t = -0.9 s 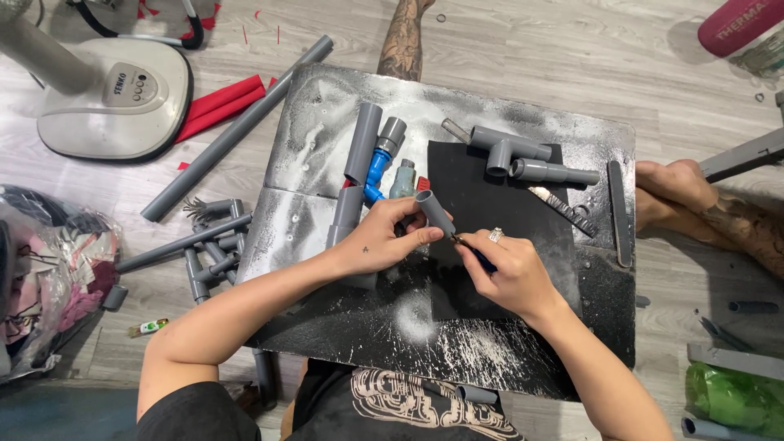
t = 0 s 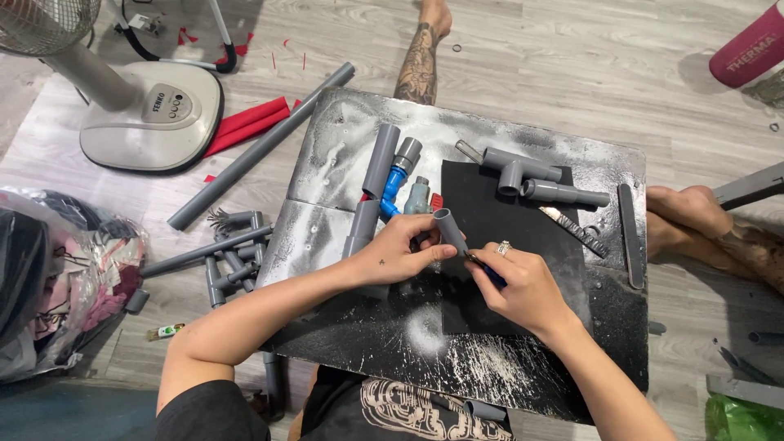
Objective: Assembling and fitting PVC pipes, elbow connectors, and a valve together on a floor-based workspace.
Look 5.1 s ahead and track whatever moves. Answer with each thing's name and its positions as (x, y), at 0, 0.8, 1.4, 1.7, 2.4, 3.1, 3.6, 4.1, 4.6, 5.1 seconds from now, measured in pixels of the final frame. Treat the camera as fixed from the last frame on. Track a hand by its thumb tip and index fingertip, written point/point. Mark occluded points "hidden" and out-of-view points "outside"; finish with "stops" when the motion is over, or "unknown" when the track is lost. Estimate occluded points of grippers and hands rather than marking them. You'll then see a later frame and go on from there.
left hand: (456, 252)/(435, 256) (457, 258)/(468, 240) (457, 253)/(469, 236) (451, 242)/(464, 228) (455, 248)/(468, 232) (456, 250)/(470, 234) (456, 249)/(470, 235) stops

